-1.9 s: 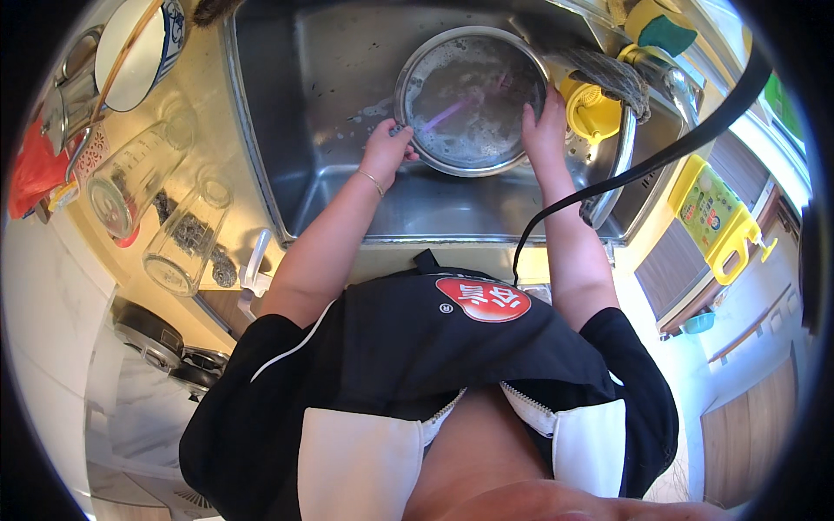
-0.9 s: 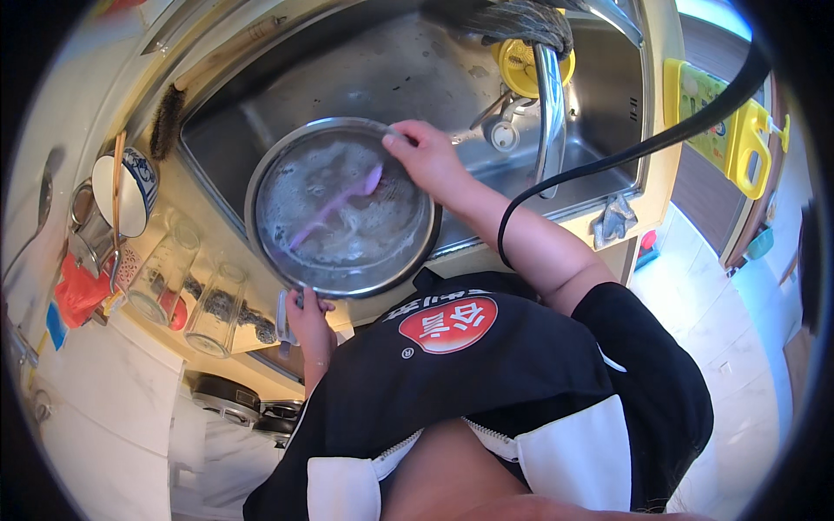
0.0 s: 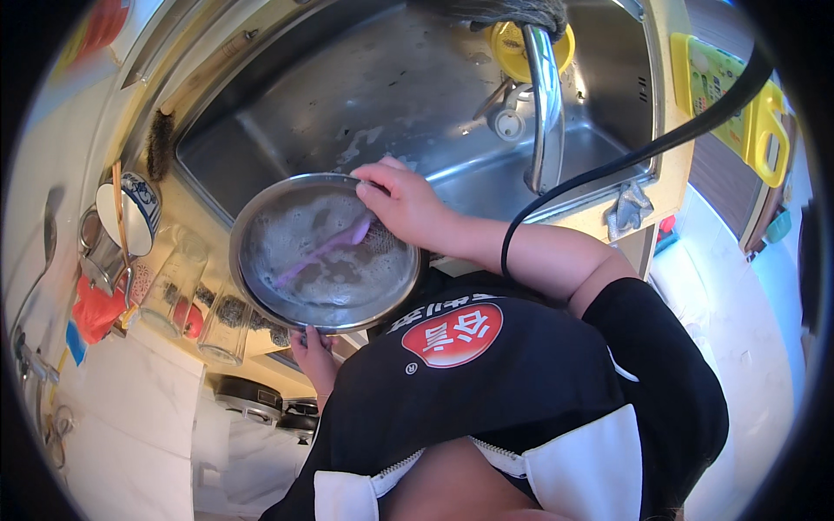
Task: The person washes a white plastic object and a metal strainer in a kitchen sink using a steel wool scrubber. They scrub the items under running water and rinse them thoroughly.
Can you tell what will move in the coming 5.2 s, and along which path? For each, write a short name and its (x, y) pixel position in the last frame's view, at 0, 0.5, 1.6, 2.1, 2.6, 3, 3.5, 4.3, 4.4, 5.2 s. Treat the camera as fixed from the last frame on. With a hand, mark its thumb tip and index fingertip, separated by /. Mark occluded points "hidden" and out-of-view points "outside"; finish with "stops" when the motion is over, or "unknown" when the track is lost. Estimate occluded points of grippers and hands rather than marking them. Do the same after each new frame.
round steel basin: (328, 253) (371, 154) (391, 125) stops
white plastic handled piece: (293, 322) (293, 322) (293, 322) (293, 322) (293, 322) (293, 322) (293, 322) (284, 330) (272, 330) (252, 336)
small metal strainer insert: hidden hidden hidden hidden hidden hidden hidden (284, 319) (279, 318) (342, 312)
left hand: (308, 325)/(307, 326) (314, 218)/(311, 214) (358, 207)/(350, 197) (391, 208)/(384, 192) (459, 215)/(449, 193) (439, 263)/(451, 252) (351, 320)/(354, 309) (288, 326)/(291, 313) (278, 325)/(280, 313) (324, 308)/(330, 301)
right hand: (361, 188)/(356, 176) (429, 95)/(424, 90) (486, 85)/(488, 73) (495, 112)/(492, 106) (551, 156)/(546, 134) (504, 240)/(488, 214) (363, 333)/(356, 304) (302, 319)/(270, 286) (296, 320)/(263, 290) (359, 305)/(348, 268)

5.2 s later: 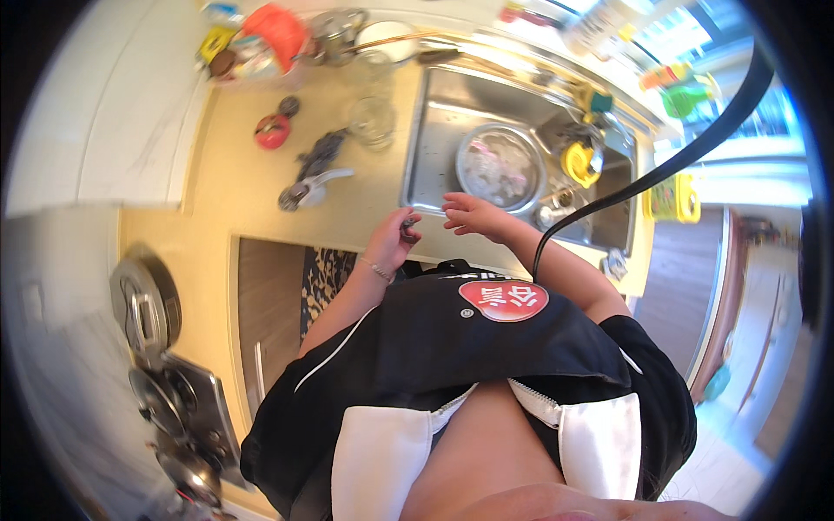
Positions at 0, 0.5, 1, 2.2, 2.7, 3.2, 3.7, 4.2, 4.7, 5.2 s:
small metal strainer insert: (408, 228) (520, 220) (573, 236) (516, 205) hidden hidden hidden hidden hidden hidden
left hand: (403, 210)/(409, 211) (506, 217)/(513, 210) (576, 235)/(574, 231) (521, 204)/(516, 198) (474, 175)/(462, 166) (478, 181)/(477, 174) (472, 200)/(468, 202) (468, 198)/(462, 204) (483, 163)/(483, 165) (479, 145)/(484, 150)
right hand: (447, 213)/(444, 198) (535, 221)/(528, 210) (582, 238)/(571, 225) (518, 200)/(508, 199) (506, 159)/(505, 150) (490, 177)/(486, 174) (487, 201)/(483, 204) (489, 198)/(485, 203) (495, 166)/(489, 164) (504, 155)/(496, 154)

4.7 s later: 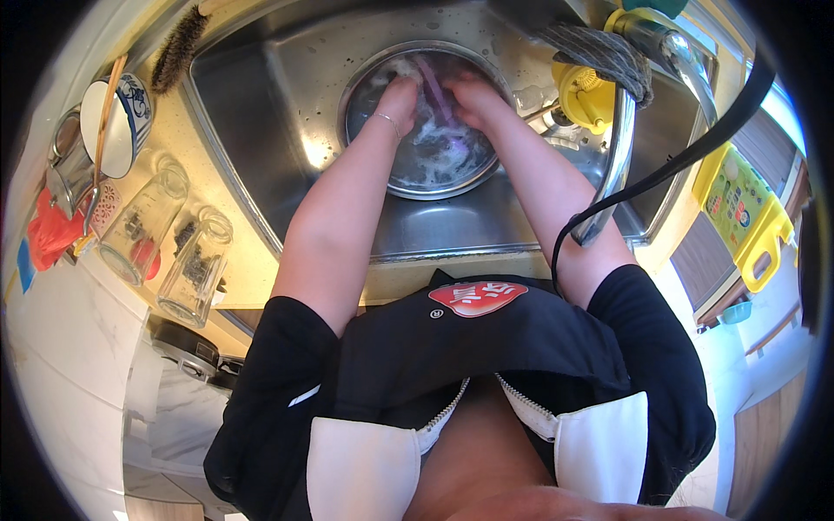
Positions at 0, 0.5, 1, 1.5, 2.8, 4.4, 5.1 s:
purple plastic spoon: (437, 96) (440, 114) (423, 108) stops
small metal strainer insert: hidden hidden (484, 152) (507, 239) (547, 350) (554, 359) (530, 309)
gray dishcloth: (626, 255) (626, 255) (626, 255) (626, 255) (626, 255) (626, 255) (604, 241)
left hand: (417, 81)/(422, 77) (389, 80)/(405, 78) (472, 166)/(470, 150) (494, 242)/(479, 233) (534, 364)/(536, 349) (544, 368)/(543, 353) (529, 311)/(535, 305)
right hand: (441, 80)/(433, 72) (446, 77)/(434, 70) (495, 126)/(460, 116) (537, 244)/(503, 228) (552, 358)/(540, 336) (559, 367)/(555, 351) (608, 245)/(620, 230)

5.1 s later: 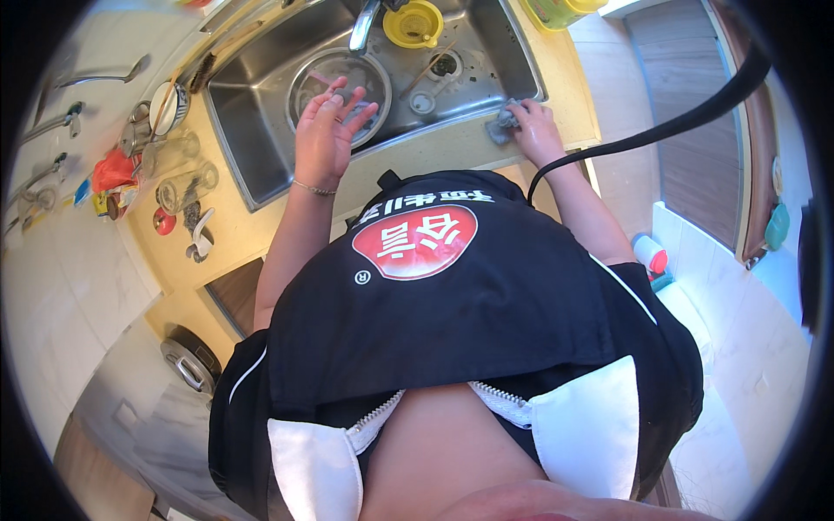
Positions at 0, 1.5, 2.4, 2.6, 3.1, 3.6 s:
gray dishcloth: (506, 124) (391, 103) (394, 105) (368, 114) (400, 94) (397, 99)
left hand: (337, 99)/(338, 93) (325, 107)/(342, 105) (305, 113)/(332, 94) (341, 113)/(356, 109) (304, 105)/(331, 95) (344, 114)/(351, 97)
right hand: (516, 129)/(515, 108) (397, 88)/(372, 86) (397, 93)/(371, 86) (373, 102)/(354, 99) (402, 77)/(383, 72) (399, 84)/(378, 78)

